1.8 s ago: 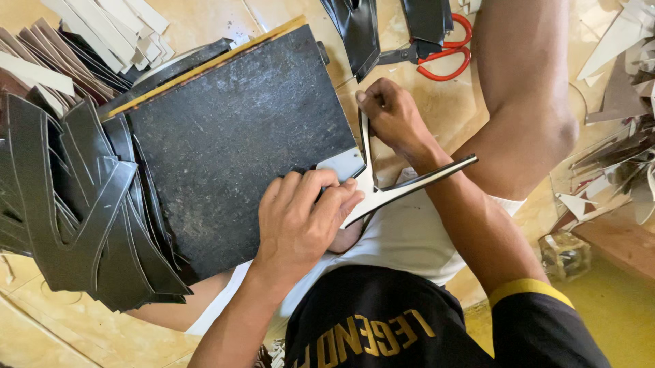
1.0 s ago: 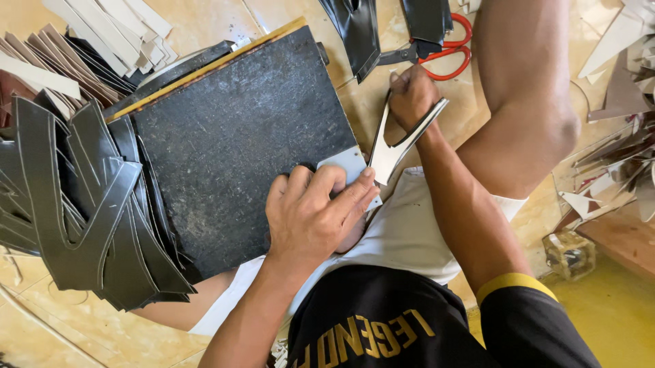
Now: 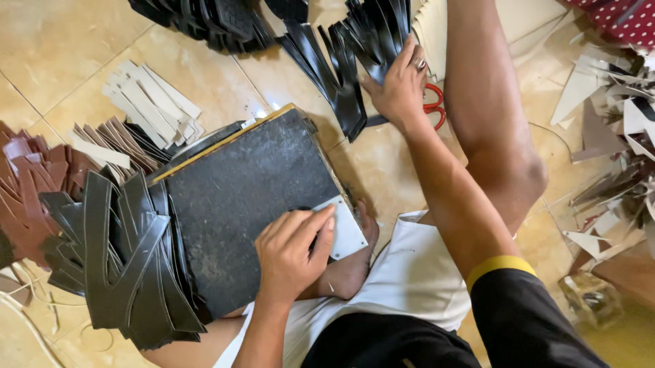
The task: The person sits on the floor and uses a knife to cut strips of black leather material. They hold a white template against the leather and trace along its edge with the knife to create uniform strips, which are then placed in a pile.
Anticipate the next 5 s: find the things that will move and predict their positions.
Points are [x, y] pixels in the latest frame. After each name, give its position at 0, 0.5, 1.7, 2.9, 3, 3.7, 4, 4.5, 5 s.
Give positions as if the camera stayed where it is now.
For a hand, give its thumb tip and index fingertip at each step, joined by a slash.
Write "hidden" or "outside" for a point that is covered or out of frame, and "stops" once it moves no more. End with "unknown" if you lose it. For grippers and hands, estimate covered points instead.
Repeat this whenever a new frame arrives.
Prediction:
Y-shaped black leather piece with white backing: [111, 291] [111, 291] [111, 291] [111, 291] [111, 291] [112, 214] [124, 257] [309, 205] [325, 207]
left hand: [330, 218]/[331, 207] [330, 216]/[331, 204] [378, 189]/[376, 149] [310, 215]/[283, 173] [262, 255]/[227, 221] [126, 214]/[54, 196] [152, 291]/[114, 238] [190, 251]/[140, 233] [341, 195]/[333, 172]
right hand: [368, 74]/[417, 37] [370, 73]/[417, 35] outside [634, 337]/[608, 256] [527, 231]/[519, 189] [450, 218]/[450, 188] [428, 240]/[428, 209] [357, 185]/[360, 162] [360, 172]/[348, 161]

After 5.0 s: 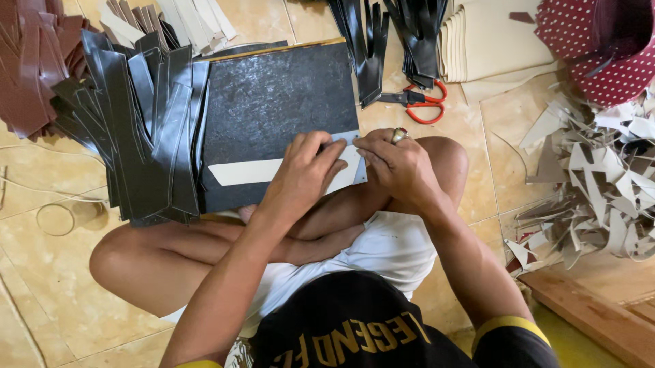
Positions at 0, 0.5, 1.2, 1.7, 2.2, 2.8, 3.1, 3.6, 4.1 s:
Y-shaped black leather piece with white backing: [333, 172] [338, 172] [351, 174] [360, 177] [374, 167] [367, 174] [365, 170] [406, 135] [356, 155]
left hand: [345, 168]/[345, 146] [347, 168]/[347, 155] [356, 165]/[357, 160] [365, 166]/[360, 158] [364, 166]/[364, 156] [367, 166]/[366, 156] [369, 166]/[366, 159] [365, 180]/[376, 158] [363, 173]/[354, 151]
right hand: [365, 154]/[358, 142] [367, 155]/[364, 147] [385, 153]/[381, 138] [375, 137]/[373, 144] [370, 129]/[372, 139] [361, 131]/[370, 138] [361, 130]/[372, 133] [433, 91]/[444, 95] [357, 247]/[367, 228]

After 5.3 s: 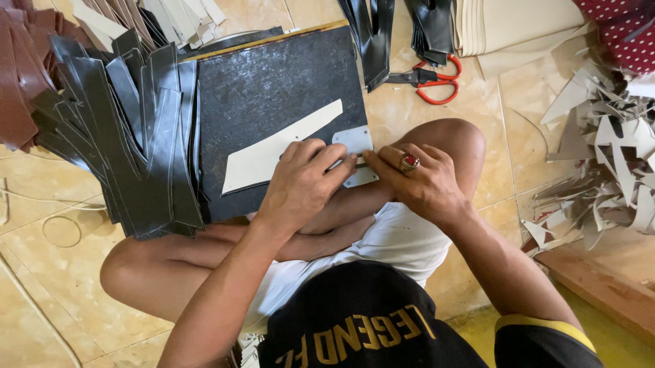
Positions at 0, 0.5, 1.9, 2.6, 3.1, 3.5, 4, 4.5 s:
Y-shaped black leather piece with white backing: [271, 158] [291, 171] [348, 131] [362, 126] [360, 156] [357, 162] [366, 171] [371, 149]
left hand: [341, 176]/[351, 161] [366, 160]/[368, 147] [371, 170]/[366, 156] [392, 165]/[387, 152] [369, 181]/[371, 160] [360, 176]/[352, 144] [352, 162]/[361, 144] [357, 178]/[356, 159]
right hand: [388, 181]/[367, 152] [381, 125]/[380, 139] [372, 115]/[372, 127] [380, 102]/[379, 115] [374, 145]/[383, 128] [370, 164]/[366, 147] [384, 176]/[392, 140] [382, 153]/[385, 132]

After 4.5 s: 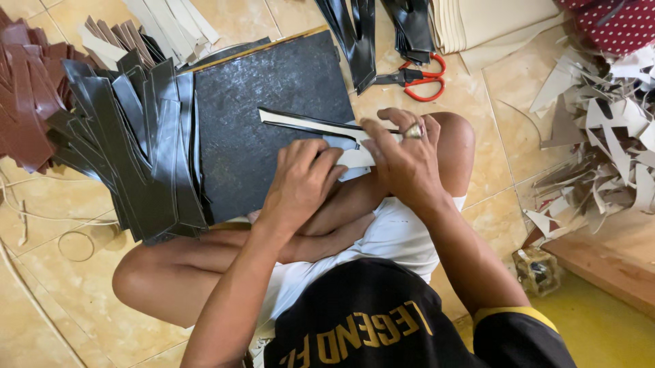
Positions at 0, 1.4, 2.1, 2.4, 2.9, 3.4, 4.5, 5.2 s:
Y-shaped black leather piece with white backing: [353, 143] [374, 126] [366, 113] [368, 110] [432, 95] [277, 158] [264, 180] [349, 170]
left hand: [343, 172]/[340, 153] [359, 168]/[357, 155] [366, 162]/[358, 161] [369, 162]/[358, 164] [336, 168]/[313, 126] [264, 173]/[221, 139] [341, 158]/[342, 156] [355, 155]/[354, 145]
right hand: [365, 146]/[365, 125] [372, 129]/[370, 143] [364, 118]/[366, 137] [363, 117]/[363, 134] [434, 107]/[434, 88] [357, 152]/[363, 138] [381, 168]/[360, 146] [368, 118]/[367, 131]

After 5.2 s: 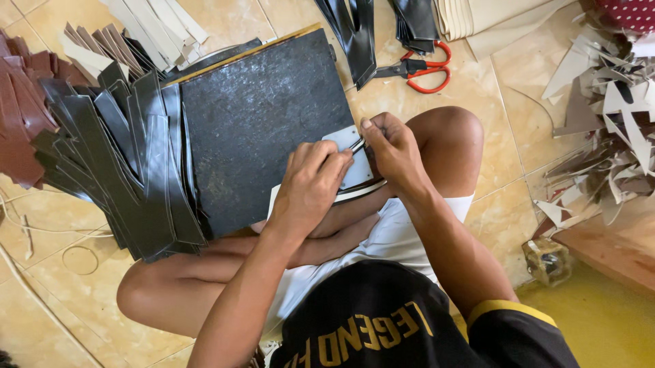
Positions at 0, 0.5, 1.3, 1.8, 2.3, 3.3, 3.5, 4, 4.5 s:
Y-shaped black leather piece with white backing: [346, 179] [356, 172] [367, 159] [390, 130] [386, 216] [377, 39] [354, 47] [360, 27] [358, 22]
Y-shaped black leather piece with white backing: hidden hidden hidden hidden hidden [119, 203] [119, 203] [139, 218] [57, 272]
left hand: [351, 166]/[349, 156] [354, 165]/[349, 156] [358, 168]/[355, 159] [351, 163]/[358, 149] [391, 207]/[389, 151] [209, 178]/[172, 152] [171, 198]/[100, 192] [164, 213]/[117, 205] outside/[20, 240]
right hand: [365, 123]/[364, 136] [358, 110]/[366, 123] [358, 97]/[367, 98] [477, 24]/[465, 35] [452, 114]/[431, 103] [377, 57]/[386, 44] [367, 104]/[381, 87] [352, 61]/[385, 29] [352, 57]/[380, 30]

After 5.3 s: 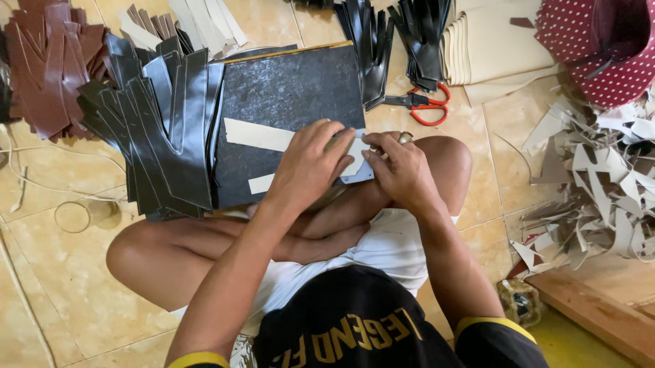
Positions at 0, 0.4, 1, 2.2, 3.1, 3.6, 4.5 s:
Y-shaped black leather piece with white backing: [292, 148] [286, 169] [344, 173] [373, 155] [374, 149] [376, 151] [356, 151]
left hand: [352, 158]/[352, 135] [348, 170]/[348, 150] [353, 169]/[355, 156] [359, 163]/[355, 155] [365, 161]/[360, 153] [369, 168]/[372, 155] [356, 170]/[346, 140]
right hand: [367, 154]/[365, 139] [367, 154]/[360, 144] [378, 147]/[374, 142] [366, 120]/[372, 129] [362, 114]/[369, 117] [373, 118]/[380, 116] [355, 227]/[354, 222]

